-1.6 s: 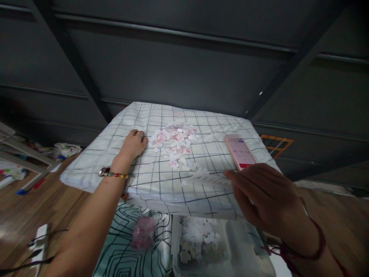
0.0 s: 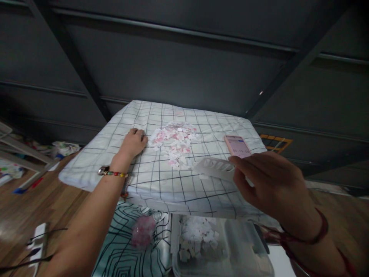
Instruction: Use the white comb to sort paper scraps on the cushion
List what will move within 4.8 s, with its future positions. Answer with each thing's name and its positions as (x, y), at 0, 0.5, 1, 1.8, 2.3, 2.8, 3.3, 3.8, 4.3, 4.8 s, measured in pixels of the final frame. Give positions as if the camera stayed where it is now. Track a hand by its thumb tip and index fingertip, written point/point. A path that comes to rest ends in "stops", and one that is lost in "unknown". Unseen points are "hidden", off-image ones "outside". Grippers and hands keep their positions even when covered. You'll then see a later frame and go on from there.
white plastic comb: (217, 168) (212, 170) (219, 166) (221, 167) (223, 166) (222, 166) (231, 167) (232, 157) (221, 153) (230, 160)
small bunch of white paper scraps: (189, 165) (190, 167) (193, 169) (195, 170) (195, 170) (196, 169) (200, 168) (207, 169) (209, 168) (211, 167)
right hand: (236, 164)/(227, 163) (233, 169)/(223, 167) (240, 162)/(230, 161) (242, 163)/(234, 162) (244, 161)/(238, 161) (241, 162)/(233, 160) (253, 163)/(246, 165) (253, 152)/(244, 155) (243, 150)/(227, 154) (256, 153)/(241, 159)

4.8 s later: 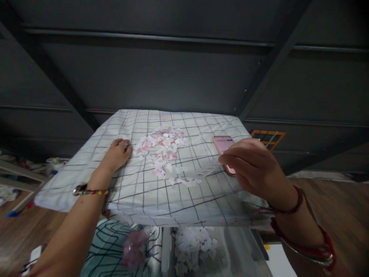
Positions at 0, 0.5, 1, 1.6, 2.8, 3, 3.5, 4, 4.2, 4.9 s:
white plastic comb: (206, 168) (207, 171) (205, 170) (205, 168) (211, 178) (212, 178) (213, 178) (210, 179) (208, 178) (204, 180)
small bunch of white paper scraps: (184, 178) (185, 179) (186, 178) (186, 178) (194, 182) stops
right hand: (231, 158)/(216, 166) (235, 162)/(215, 166) (232, 161)/(214, 166) (231, 163)/(211, 164) (240, 167)/(222, 176) (239, 166)/(222, 175) (246, 168)/(225, 177) (244, 168)/(224, 178) (239, 168)/(220, 178) (234, 168)/(214, 176)

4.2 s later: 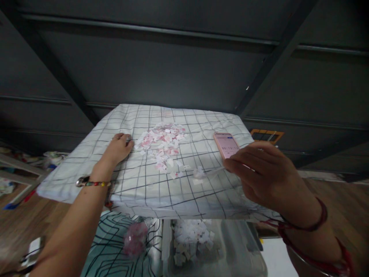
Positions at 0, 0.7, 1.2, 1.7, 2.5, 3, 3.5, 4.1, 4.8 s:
white plastic comb: (211, 171) (207, 172) (203, 172) (185, 177) (195, 190) (162, 185) (178, 186) (173, 185) (180, 181)
right hand: (241, 161)/(222, 171) (236, 161)/(217, 169) (233, 166)/(214, 172) (220, 175)/(201, 175) (221, 191)/(209, 183) (196, 190)/(176, 178) (208, 191)/(192, 182) (202, 183)/(188, 175) (208, 177)/(195, 172)

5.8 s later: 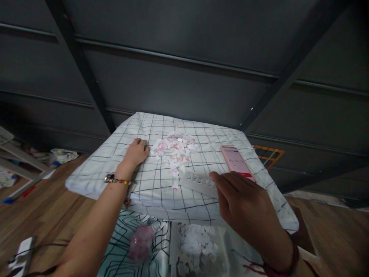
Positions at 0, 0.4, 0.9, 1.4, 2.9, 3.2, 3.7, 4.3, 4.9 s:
white plastic comb: (199, 183) (198, 185) (208, 184) (212, 177) (206, 178) (209, 177) (211, 186) (207, 178) (208, 178)
right hand: (223, 180)/(208, 177) (222, 182)/(207, 178) (231, 179)/(218, 178) (231, 174)/(221, 170) (226, 173)/(215, 169) (229, 172)/(219, 170) (232, 182)/(220, 179) (228, 173)/(215, 171) (229, 172)/(218, 173)

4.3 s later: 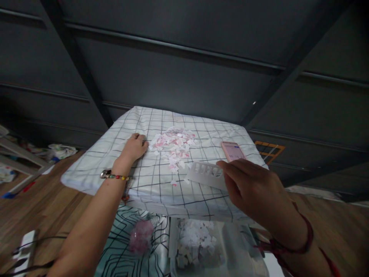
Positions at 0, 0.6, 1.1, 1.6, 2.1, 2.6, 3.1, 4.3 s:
white plastic comb: (206, 174) (208, 173) (215, 172) (211, 176) (209, 177) (209, 171) (216, 173) (205, 162)
right hand: (229, 169)/(216, 166) (230, 168)/(218, 169) (236, 167)/(224, 163) (232, 172)/(220, 169) (230, 172)/(218, 170) (227, 166)/(217, 165) (236, 167)/(228, 165) (224, 157)/(217, 161)

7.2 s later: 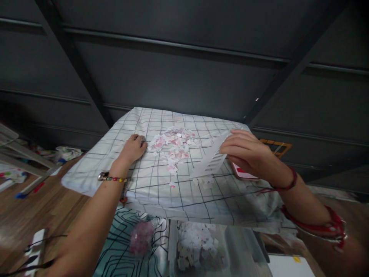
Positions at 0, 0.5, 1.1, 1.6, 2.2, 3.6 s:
white plastic comb: (211, 158) (209, 158) (198, 169) (208, 168) (200, 170) (211, 171)
right hand: (225, 153)/(218, 159) (224, 153)/(215, 158) (212, 164)/(207, 170) (219, 164)/(214, 170) (212, 165)/(206, 171) (220, 164)/(216, 173)

